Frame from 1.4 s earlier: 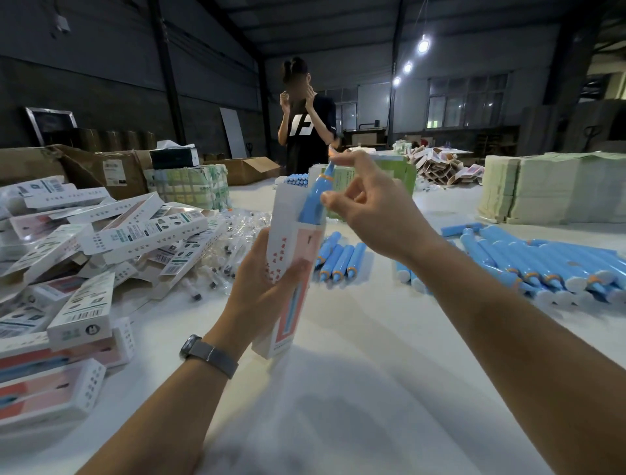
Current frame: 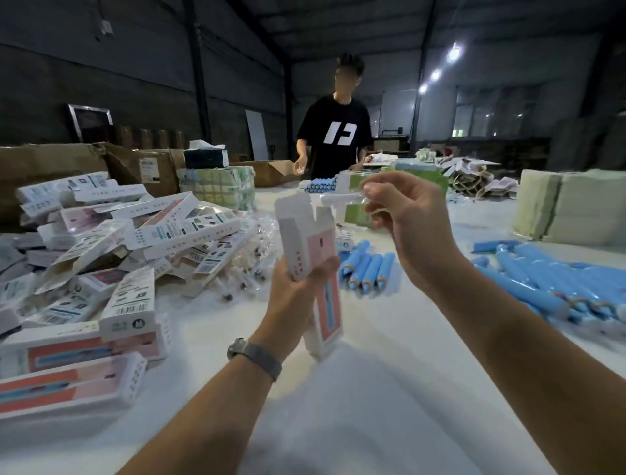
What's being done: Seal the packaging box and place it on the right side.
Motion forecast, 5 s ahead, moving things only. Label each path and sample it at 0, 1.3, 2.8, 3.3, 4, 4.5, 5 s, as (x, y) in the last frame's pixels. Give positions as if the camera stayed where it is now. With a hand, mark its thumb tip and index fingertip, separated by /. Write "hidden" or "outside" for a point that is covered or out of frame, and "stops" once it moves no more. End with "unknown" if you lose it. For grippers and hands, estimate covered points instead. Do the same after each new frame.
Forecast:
white and pink toothbrush box: (315, 279) (331, 279) (349, 296) (350, 297) (351, 298) stops
left hand: (340, 261)/(338, 248) (352, 278)/(350, 264) (341, 253)/(339, 226) (344, 255)/(348, 236) (345, 255)/(335, 221) (346, 254)/(345, 234) (340, 243)/(344, 238)
right hand: (363, 186)/(356, 187) (348, 234)/(347, 226) (353, 242)/(370, 211) (355, 242)/(369, 232) (355, 244)/(366, 216) (352, 242)/(351, 227) (357, 238)/(346, 239)

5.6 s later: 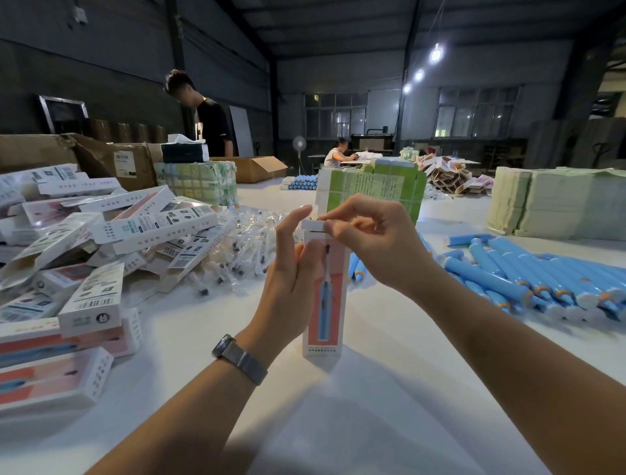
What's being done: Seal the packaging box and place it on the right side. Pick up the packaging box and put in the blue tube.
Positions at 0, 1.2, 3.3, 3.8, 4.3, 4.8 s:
white and pink toothbrush box: (325, 292) (330, 292) hidden hidden outside hidden
left hand: (312, 240)/(317, 213) (326, 243)/(324, 226) unknown

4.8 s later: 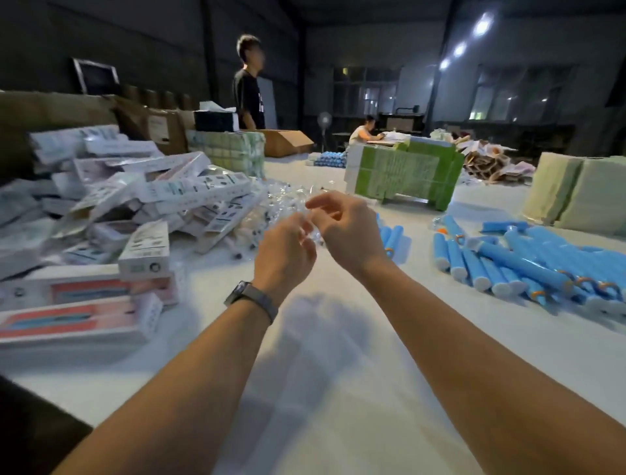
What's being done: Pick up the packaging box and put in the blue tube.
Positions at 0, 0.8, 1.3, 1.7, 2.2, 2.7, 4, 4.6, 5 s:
white and pink toothbrush box: (146, 249) (167, 177) (336, 237) (348, 239) (348, 241) (355, 244) (344, 244) (261, 196) (247, 184)
blue tube handle: (441, 252) (441, 252) (441, 252) (439, 243) (414, 251) (410, 258) (355, 168) hidden hidden
left hand: (300, 238)/(307, 226) (209, 216)/(213, 175) (346, 236)/(339, 202) (345, 223)/(354, 222) (368, 226)/(352, 234) (375, 251)/(359, 240) (358, 238)/(357, 225) (274, 200)/(254, 191) (263, 192)/(233, 180)
right hand: (316, 213)/(305, 208) (311, 223)/(299, 215) (388, 206)/(386, 193) (425, 260)/(432, 262) (429, 255)/(430, 251) (421, 278)/(424, 275) (348, 188)/(362, 120) (313, 207)/(302, 197) (268, 245)/(270, 249)

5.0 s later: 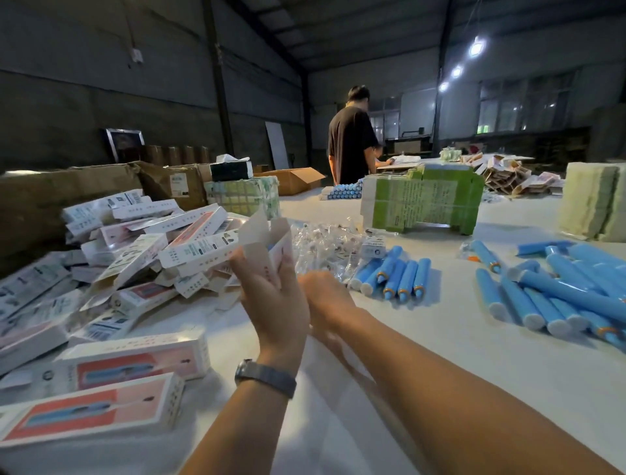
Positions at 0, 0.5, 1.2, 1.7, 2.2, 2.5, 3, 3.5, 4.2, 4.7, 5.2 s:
white and pink toothbrush box: (266, 257) (318, 259) (338, 265) (335, 264) (360, 306) (362, 309) (367, 314) (368, 313) (368, 318) stops
brush head in clear wrapper: hidden (363, 206) (381, 222) hidden hidden hidden hidden hidden hidden hidden hidden
left hand: (282, 248)/(250, 240) (337, 263)/(320, 278) (368, 276)/(353, 275) (370, 273)/(337, 236) (369, 269)/(350, 234) (372, 270)/(368, 242) (380, 277)/(384, 253) (381, 275)/(365, 242) (369, 263)/(373, 260) (368, 263)/(376, 240) (373, 265)/(389, 252)
right hand: (292, 296)/(294, 300) (396, 183)/(380, 169) (372, 223)/(385, 212) (362, 254)/(355, 252) (376, 255)/(375, 220) (381, 259)/(378, 230) (385, 267)/(387, 253) (385, 263)/(385, 243) (382, 259)/(384, 255) (381, 245)/(385, 248) (392, 245)/(394, 252)

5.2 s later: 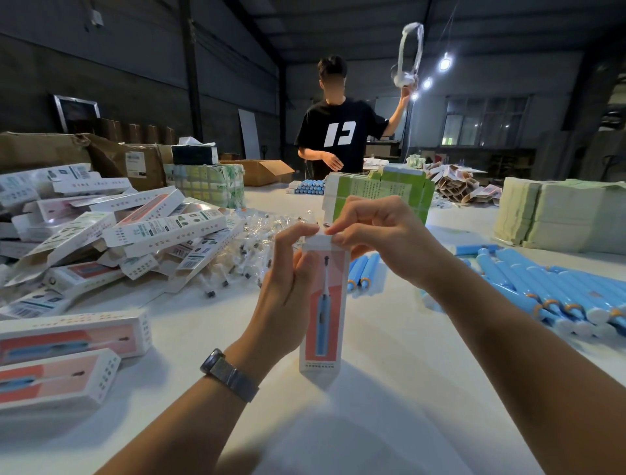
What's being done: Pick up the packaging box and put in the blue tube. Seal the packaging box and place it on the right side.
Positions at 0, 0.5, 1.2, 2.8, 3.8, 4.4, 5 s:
white and pink toothbrush box: (324, 306) (321, 309) (332, 297) outside hidden hidden hidden
white and pink toothbrush box: (68, 339) (68, 339) (68, 339) hidden (78, 341) (334, 256) (289, 269)
left hand: (311, 248)/(324, 236) (309, 247)/(319, 245) (326, 275)/(318, 211) unknown
right hand: (331, 232)/(332, 237) (330, 253)/(321, 237) (314, 255)/(319, 220) unknown

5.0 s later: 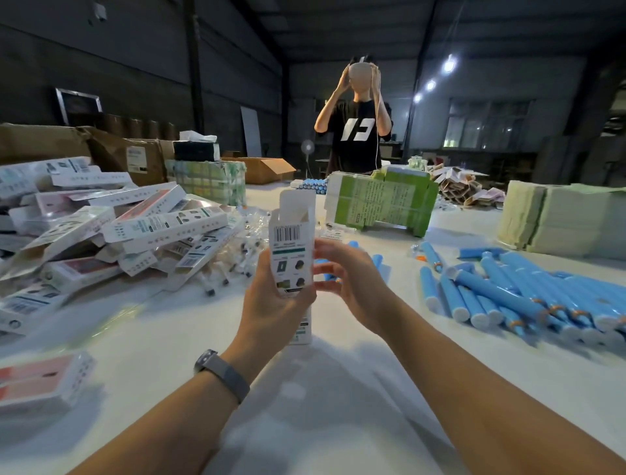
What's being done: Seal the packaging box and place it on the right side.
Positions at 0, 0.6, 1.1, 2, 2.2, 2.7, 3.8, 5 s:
white and pink toothbrush box: (293, 269) (295, 263) (300, 268) (300, 266) (306, 254) (317, 249) (228, 232) (285, 238)
blue tube handle: (377, 262) (378, 269) (394, 270) (381, 179) (361, 191) (346, 204) hidden hidden
brush head in clear wrapper: hidden hidden hidden hidden hidden hidden (307, 248) (308, 216)
left hand: (316, 287)/(296, 246) (325, 288)/(298, 258) (306, 270)/(302, 257) (309, 271)/(288, 253) (311, 274)/(295, 253) (313, 281)/(299, 257) (249, 250)/(229, 234) (303, 271)/(287, 252)
right hand: (316, 250)/(300, 244) (365, 287)/(371, 291) (384, 284)/(388, 284) (428, 147)/(424, 155) (389, 153)/(393, 155) (352, 162)/(360, 165) (287, 279)/(289, 275) (303, 217)/(307, 216)

